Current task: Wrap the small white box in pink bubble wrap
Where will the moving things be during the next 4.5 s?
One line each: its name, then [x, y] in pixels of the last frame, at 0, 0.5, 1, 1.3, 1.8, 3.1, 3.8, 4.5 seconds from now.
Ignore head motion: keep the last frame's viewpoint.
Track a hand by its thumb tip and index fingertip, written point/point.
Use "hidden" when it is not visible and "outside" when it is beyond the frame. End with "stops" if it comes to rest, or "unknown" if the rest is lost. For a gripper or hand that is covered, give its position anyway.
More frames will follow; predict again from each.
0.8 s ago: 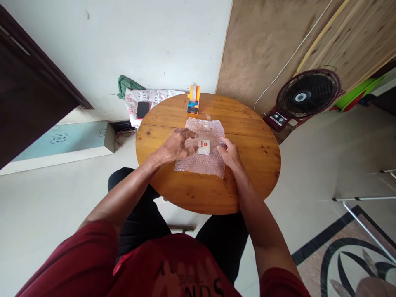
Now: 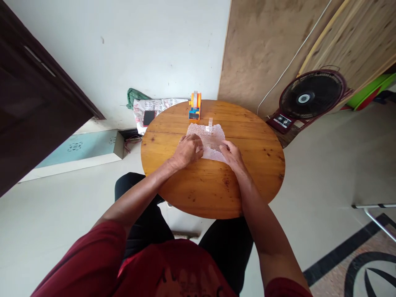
left hand: [202, 150]/[202, 151] [207, 147]/[201, 148] [209, 147]/[200, 147] [209, 148]/[200, 146] [209, 148]/[201, 147] [202, 140]/[198, 141] [196, 140]/[193, 142] [198, 148]/[191, 150]
right hand: [220, 146]/[219, 142] [217, 145]/[217, 143] [216, 148]/[216, 145] [216, 150]/[216, 148] [217, 151]/[218, 154] [206, 152]/[204, 149] stops

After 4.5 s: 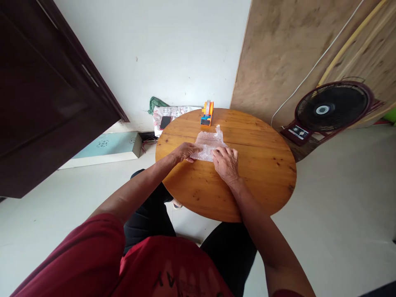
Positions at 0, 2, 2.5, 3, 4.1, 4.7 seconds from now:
pink bubble wrap sheet: [209, 145] [212, 144] [213, 144] [214, 144] [218, 146] [219, 147]
left hand: [206, 151]/[199, 153] [208, 153]/[206, 152] [208, 153]/[207, 153] [210, 149]/[210, 149] [213, 156]/[216, 154] [214, 157]/[219, 154]
right hand: [213, 155]/[211, 153] [214, 155]/[211, 153] [214, 155]/[211, 153] [214, 155]/[211, 154] [226, 153]/[224, 153] [225, 155]/[229, 149]

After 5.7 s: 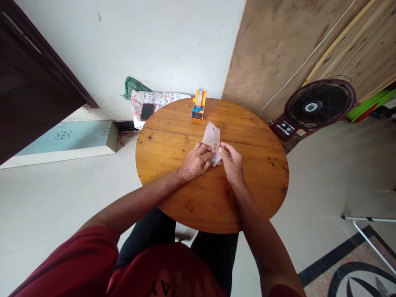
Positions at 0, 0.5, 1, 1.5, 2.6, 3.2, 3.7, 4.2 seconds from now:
pink bubble wrap sheet: [212, 144] [213, 141] [214, 139] [215, 145] [217, 150] [218, 151] stops
left hand: [210, 159]/[215, 155] [208, 158]/[210, 148] [213, 155]/[208, 155] [210, 157]/[208, 157] [213, 164]/[218, 146] [213, 164]/[219, 149] [212, 164]/[221, 147] [213, 165]/[219, 155]
right hand: [220, 148]/[219, 144] [212, 159]/[211, 146] [211, 162]/[211, 144] [219, 157]/[221, 153] [223, 137]/[222, 130] [232, 135]/[231, 135] [219, 138]/[220, 139] [226, 137]/[229, 140]

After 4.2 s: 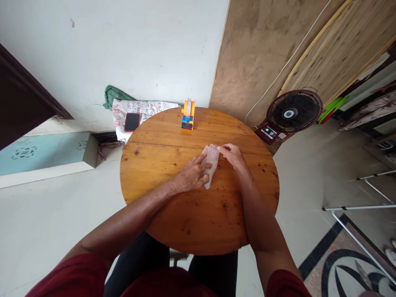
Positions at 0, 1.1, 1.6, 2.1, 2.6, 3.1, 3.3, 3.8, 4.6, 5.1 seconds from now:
right hand: [218, 147]/[220, 149] [210, 150]/[209, 148] [210, 149]/[213, 152] [210, 149]/[213, 152] [212, 145]/[213, 146] [211, 146]/[210, 146] [210, 148]/[209, 146] [210, 148]/[209, 149] [211, 146]/[211, 144] [208, 149]/[210, 148]

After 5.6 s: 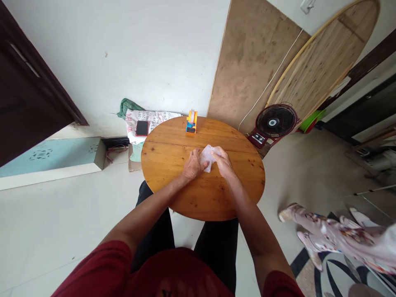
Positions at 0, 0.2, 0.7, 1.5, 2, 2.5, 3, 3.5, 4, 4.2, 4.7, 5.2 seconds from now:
pink bubble wrap sheet: [207, 158] [206, 161] [203, 163] [203, 167] [202, 169] [207, 160] stops
left hand: [207, 163]/[201, 151] [207, 162]/[204, 154] [205, 164]/[205, 157] [194, 171]/[203, 158] [199, 172]/[210, 162] [209, 156]/[206, 162] [209, 158]/[209, 156] [210, 155]/[212, 154] [211, 160]/[211, 157] [211, 161]/[211, 158] [212, 161]/[210, 159] [209, 154]/[209, 154]
right hand: [210, 151]/[212, 153] [208, 158]/[208, 158] [204, 165]/[202, 163] [201, 180]/[198, 166] [204, 179]/[203, 163] [207, 161]/[210, 147] [209, 155]/[210, 147] [210, 155]/[211, 145] [214, 151]/[215, 145] [215, 150]/[216, 145] [215, 151]/[216, 148] [212, 154]/[210, 151]

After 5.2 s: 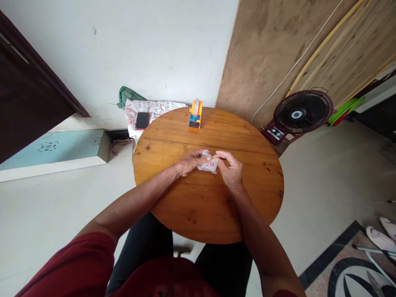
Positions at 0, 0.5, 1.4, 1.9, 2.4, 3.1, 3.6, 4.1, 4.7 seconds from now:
left hand: [213, 158]/[213, 156] [210, 153]/[212, 156] [208, 150]/[211, 151] [208, 152]/[207, 155] [207, 156]/[209, 156] [209, 157]/[205, 155] [205, 152]/[203, 150] [196, 147]/[197, 145] [196, 148]/[199, 147]
right hand: [217, 158]/[215, 154] [215, 164]/[205, 159] [206, 166]/[214, 147] [207, 166]/[210, 151] [208, 167]/[210, 151] [209, 169]/[212, 150] [210, 171]/[215, 149] [229, 158]/[234, 151] [227, 157]/[231, 152]

